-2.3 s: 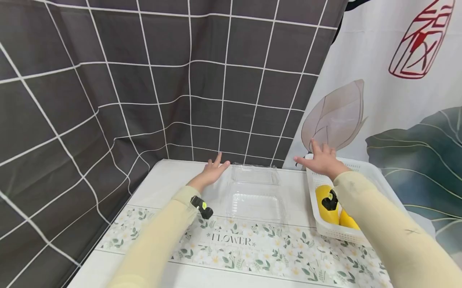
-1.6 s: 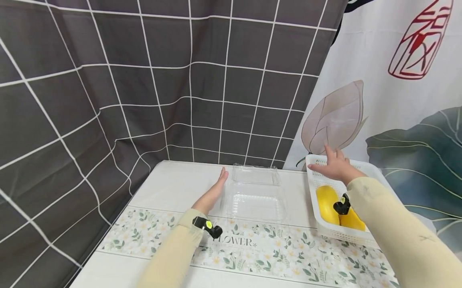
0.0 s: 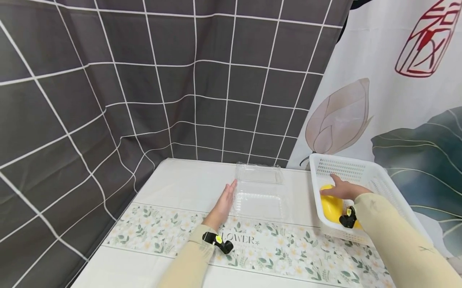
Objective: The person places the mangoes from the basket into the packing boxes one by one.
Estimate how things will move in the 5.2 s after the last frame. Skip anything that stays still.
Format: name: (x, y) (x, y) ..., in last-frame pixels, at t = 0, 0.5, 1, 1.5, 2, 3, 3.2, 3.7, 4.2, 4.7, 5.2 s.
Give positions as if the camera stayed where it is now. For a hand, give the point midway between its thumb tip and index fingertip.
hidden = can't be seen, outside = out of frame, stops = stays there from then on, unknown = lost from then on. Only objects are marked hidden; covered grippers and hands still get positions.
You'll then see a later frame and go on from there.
large yellow mango: (332, 205) (331, 204) (331, 203) (331, 200) (334, 190) (320, 178) (317, 177) (304, 177) (288, 179) (276, 183) (266, 191)
right hand: (330, 185) (327, 188) (327, 190) (326, 185) (330, 176) (315, 163) (311, 162) (298, 162) (282, 164) (270, 169) (262, 176)

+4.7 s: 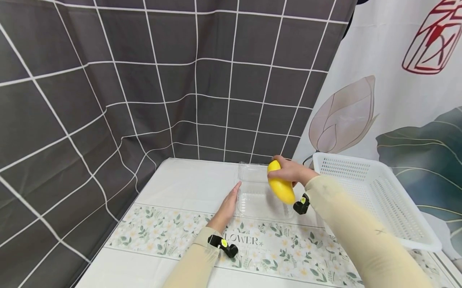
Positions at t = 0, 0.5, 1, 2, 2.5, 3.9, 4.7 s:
large yellow mango: (280, 183) (270, 191) (265, 195) (257, 203) stops
right hand: (273, 169) (265, 177) (258, 181) (249, 190) (247, 190) (249, 190) (290, 152)

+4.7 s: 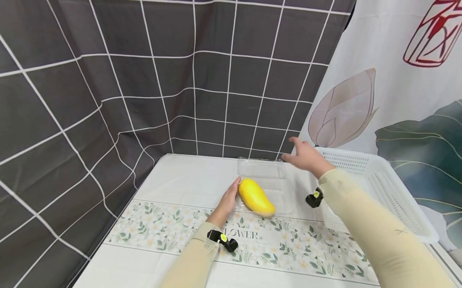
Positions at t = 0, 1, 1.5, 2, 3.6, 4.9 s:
small orange-yellow mango: (360, 213) (360, 213) (360, 213) (360, 213) hidden (307, 171)

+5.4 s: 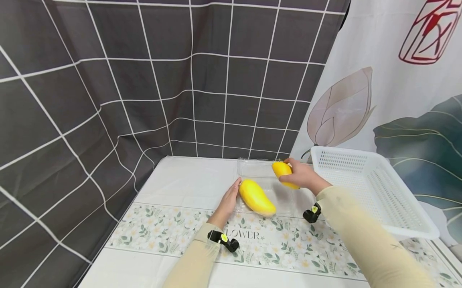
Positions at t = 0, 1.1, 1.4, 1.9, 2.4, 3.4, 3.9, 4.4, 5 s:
small orange-yellow mango: (286, 175) (272, 190) (272, 191) (274, 194) (274, 194) (271, 198) stops
right hand: (286, 170) (271, 187) (272, 189) (272, 191) (274, 186) (288, 183) stops

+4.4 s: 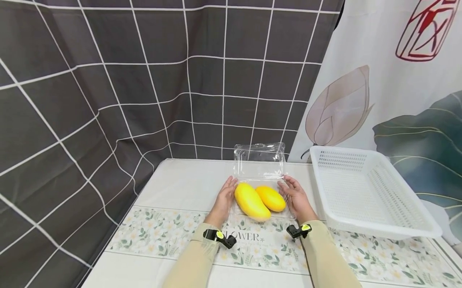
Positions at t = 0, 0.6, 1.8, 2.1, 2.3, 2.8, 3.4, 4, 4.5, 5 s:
clear plastic clamshell box: (259, 186) (260, 185) (261, 193) (260, 195) (261, 196) (261, 198) (261, 199) (260, 200) (260, 200) (260, 195)
left hand: (235, 182) (232, 179) (231, 180) (231, 180) (231, 181) (231, 183) (230, 186) (238, 192) (241, 196) (240, 192)
right hand: (286, 182) (288, 180) (292, 181) (297, 180) (297, 181) (300, 183) (299, 187) (291, 192) (288, 197) (287, 193)

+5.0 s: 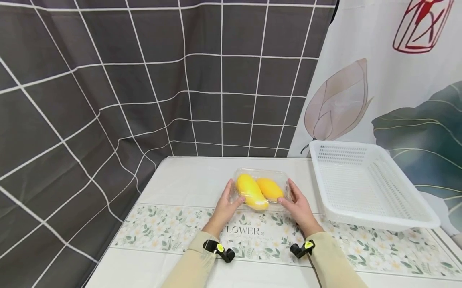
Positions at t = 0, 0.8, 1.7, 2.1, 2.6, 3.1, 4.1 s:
large yellow mango: (251, 192) (251, 177) stops
small orange-yellow mango: (270, 189) (267, 174) stops
clear plastic clamshell box: (260, 190) (258, 174) stops
left hand: (240, 187) (234, 175) (241, 187) (241, 187) (241, 186) (240, 187) (236, 190)
right hand: (287, 188) (287, 174) (285, 189) stops

